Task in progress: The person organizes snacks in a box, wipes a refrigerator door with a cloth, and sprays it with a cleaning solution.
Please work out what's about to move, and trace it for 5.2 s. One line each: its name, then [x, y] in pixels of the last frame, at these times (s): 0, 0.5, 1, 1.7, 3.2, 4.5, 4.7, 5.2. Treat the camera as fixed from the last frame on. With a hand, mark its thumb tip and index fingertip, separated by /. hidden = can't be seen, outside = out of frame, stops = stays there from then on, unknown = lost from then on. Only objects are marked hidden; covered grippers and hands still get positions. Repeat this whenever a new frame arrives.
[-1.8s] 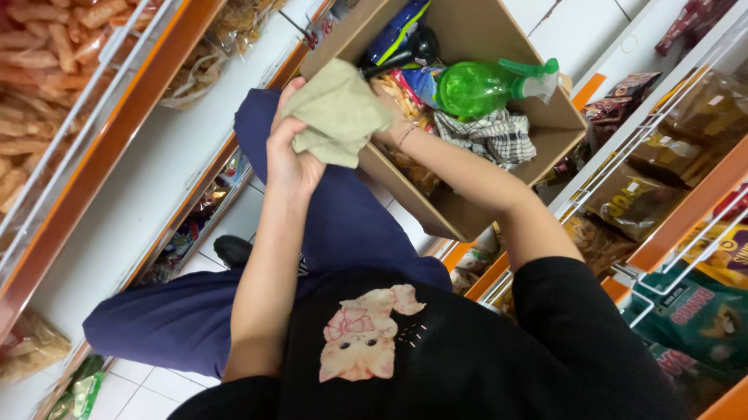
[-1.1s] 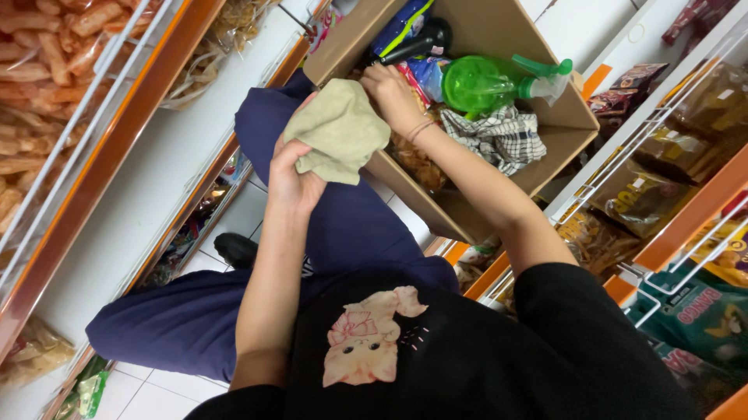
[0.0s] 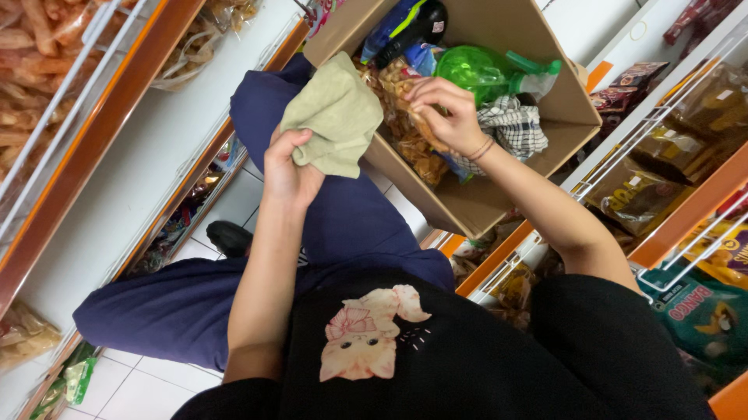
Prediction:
pale green cloth: [333, 114] [342, 119] [348, 118] hidden [148, 347] [105, 303] [161, 277] [118, 324]
clear bag of puffed snack sticks with red label: [404, 99] [413, 117] [444, 119] [324, 200] [224, 325] [224, 244] [228, 226] [226, 225]
left hand: [305, 133]/[319, 97] [318, 136]/[328, 99] [313, 131]/[326, 91] [265, 195]/[306, 166] [131, 349]/[149, 342] [161, 297]/[103, 296] [236, 304]/[197, 277] [185, 334]/[147, 339]
right hand: [412, 105]/[413, 105] [443, 109]/[444, 116] [496, 176]/[492, 163] [370, 227]/[407, 164] [268, 309]/[244, 208] [252, 232]/[222, 198] [258, 237]/[234, 186] [282, 213]/[244, 164]

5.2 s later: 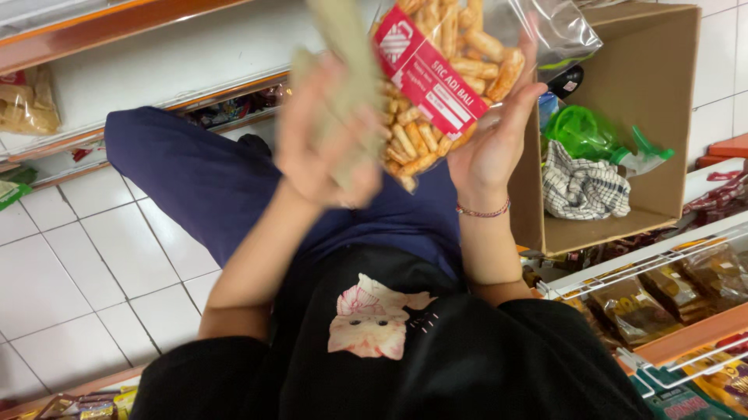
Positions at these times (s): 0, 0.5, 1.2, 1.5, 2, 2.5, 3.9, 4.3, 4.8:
pale green cloth: [348, 82] [326, 71] [370, 92] [406, 126] [485, 53] [390, 2] [596, 115] [523, 135] [535, 129]
clear bag of puffed snack sticks with red label: [446, 82] [459, 75] [433, 71] [459, 43] [488, 85] [467, 92] [661, 203] [681, 246] [655, 254]
black and white checkered cloth: [583, 187] [583, 187] [583, 187] [583, 187] [583, 187] [583, 187] [583, 187] [583, 187] [587, 165]
left hand: [370, 143]/[376, 109] [336, 128]/[352, 104] [399, 151]/[383, 109] [392, 165]/[419, 147] [485, 137]/[500, 73] [413, 40]/outside [559, 143]/[594, 111] [536, 134]/[541, 123] [582, 197]/[609, 197]
right hand: [545, 86]/[520, 35] [567, 92]/[549, 36] [491, 75]/[492, 33] [499, 67]/[495, 32] [471, 125]/[503, 74] [545, 106]/[520, 57] [723, 243]/[710, 198] [724, 291]/[726, 260] [703, 285]/[706, 258]

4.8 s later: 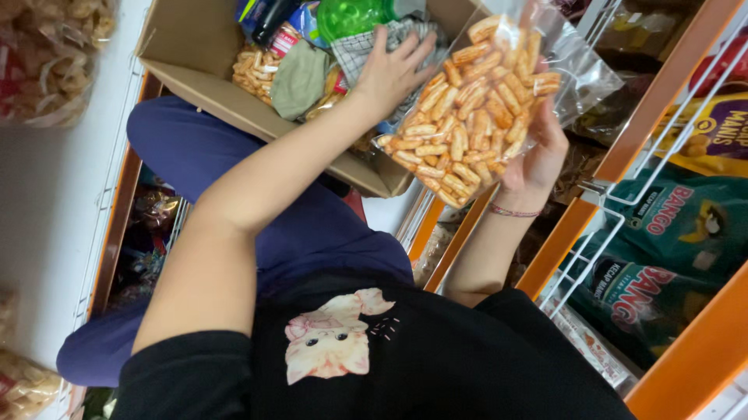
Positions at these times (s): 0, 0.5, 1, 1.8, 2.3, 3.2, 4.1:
clear bag of puffed snack sticks with red label: [482, 107] [483, 92] [382, 128] [270, 110] [223, 155] [257, 147] [403, 60]
black and white checkered cloth: [380, 56] [349, 29] [304, 82] [203, 172] [178, 162] [176, 128] [274, 24]
left hand: [412, 84]/[436, 58] [374, 75]/outside [364, 158]/[332, 97] [163, 196]/[185, 154] [249, 235]/[198, 207] [173, 188]/[92, 134] [270, 50]/[235, 3]
right hand: [551, 99]/[538, 60] [548, 105]/[557, 55] [448, 120]/[402, 71] [427, 104]/[412, 12] [249, 120]/[261, 28] [284, 217]/[243, 110] [442, 144]/[420, 76]

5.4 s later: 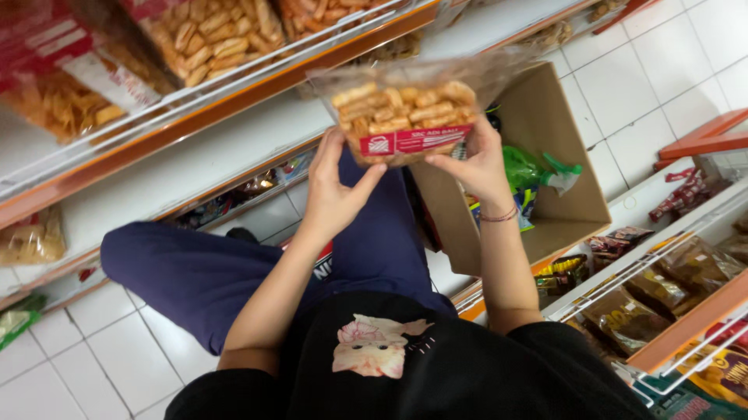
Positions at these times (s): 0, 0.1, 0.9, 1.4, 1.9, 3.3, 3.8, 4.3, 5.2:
clear bag of puffed snack sticks with red label: [407, 114] [444, 102] outside outside outside hidden hidden hidden hidden
black and white checkered cloth: [458, 155] [457, 156] [457, 156] [457, 156] [457, 156] [458, 123] [489, 141] stops
green spray bottle: [526, 170] [526, 170] [526, 170] [526, 170] [526, 170] [533, 156] [532, 155] [532, 168] [506, 128]
clear bag of flat orange chips with red label: hidden hidden hidden hidden hidden [494, 184] [494, 184] [487, 188] [476, 194]
left hand: [383, 163]/[355, 122] [402, 139]/[379, 101] outside outside [506, 8]/outside [444, 140]/[458, 135] [451, 202]/[452, 200] [505, 181]/[509, 167] [510, 115]/[504, 110]
right hand: [427, 157]/[449, 105] [451, 134]/[476, 90] outside outside outside [558, 144]/[562, 149] [559, 144]/[565, 147] [579, 171]/[596, 159] [482, 192]/[481, 192]

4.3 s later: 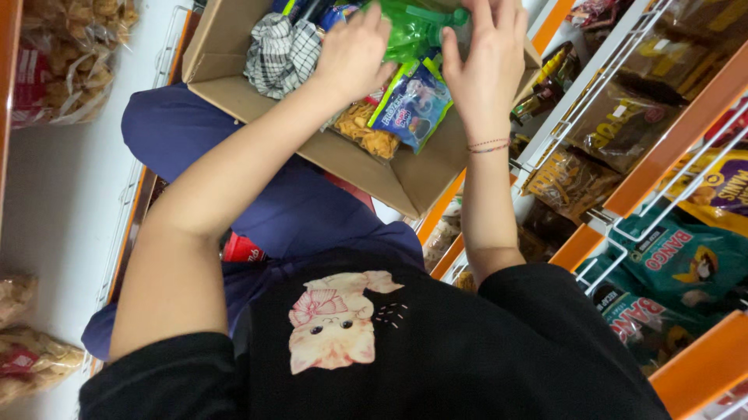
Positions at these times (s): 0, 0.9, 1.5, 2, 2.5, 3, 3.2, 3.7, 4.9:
green spray bottle: [409, 29] [325, 13] [326, 18] [335, 19] [342, 48] [339, 66] [338, 73] [336, 89] [336, 89]
clear bag of flat orange chips with red label: [372, 88] [369, 94] [369, 99] [360, 103] [344, 127] [343, 94] [301, 115] [96, 245] [57, 390]
left hand: [384, 71]/[379, 47] [304, 9]/[294, 0] [308, 11]/outside [325, 33]/[314, 11] [334, 30]/[328, 17] [250, 79]/[272, 48] [255, 163]/[227, 101] outside outside
right hand: [450, 33]/[465, 4] [376, 86]/[376, 83] [390, 96]/[378, 91] [387, 104]/[386, 100] [378, 112]/[386, 108] [455, 30]/[457, 22] [423, 24]/[406, 17] [236, 172]/[225, 174] [105, 373]/[67, 343]

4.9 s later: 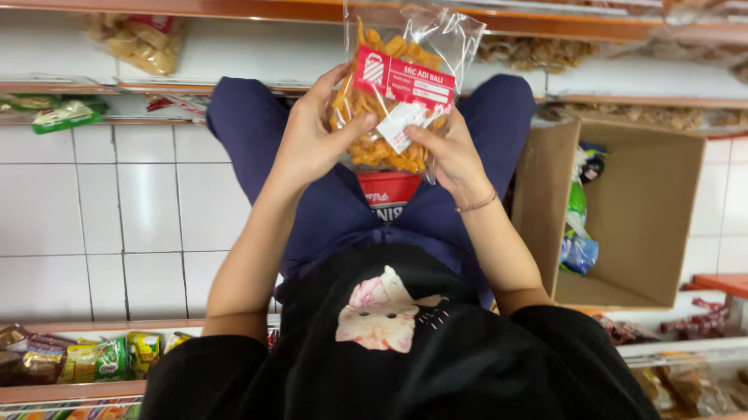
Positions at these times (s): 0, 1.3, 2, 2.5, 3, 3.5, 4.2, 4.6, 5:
black and white checkered cloth: [596, 177] [596, 177] [596, 177] [596, 177] [596, 177] [596, 177] [566, 185] [566, 185] [602, 176]
green spray bottle: [576, 204] [576, 204] [576, 204] [576, 204] [576, 204] [588, 205] [627, 248] [620, 240] [621, 226]
clear bag of flat orange chips with red label: [397, 96] outside outside outside hidden hidden hidden hidden hidden
left hand: [372, 116]/[350, 59] outside outside [376, 87]/[380, 49] [562, 195]/[589, 188] [558, 218]/[564, 213] [550, 185]/[578, 174] [552, 178]/[561, 164] [582, 169]/[593, 147]
right hand: [408, 128]/[416, 90] outside outside [414, 81]/[419, 57] [594, 202]/[614, 189] [570, 233]/[589, 216] [625, 248]/[633, 256] [626, 234]/[644, 240] [614, 219]/[618, 219]

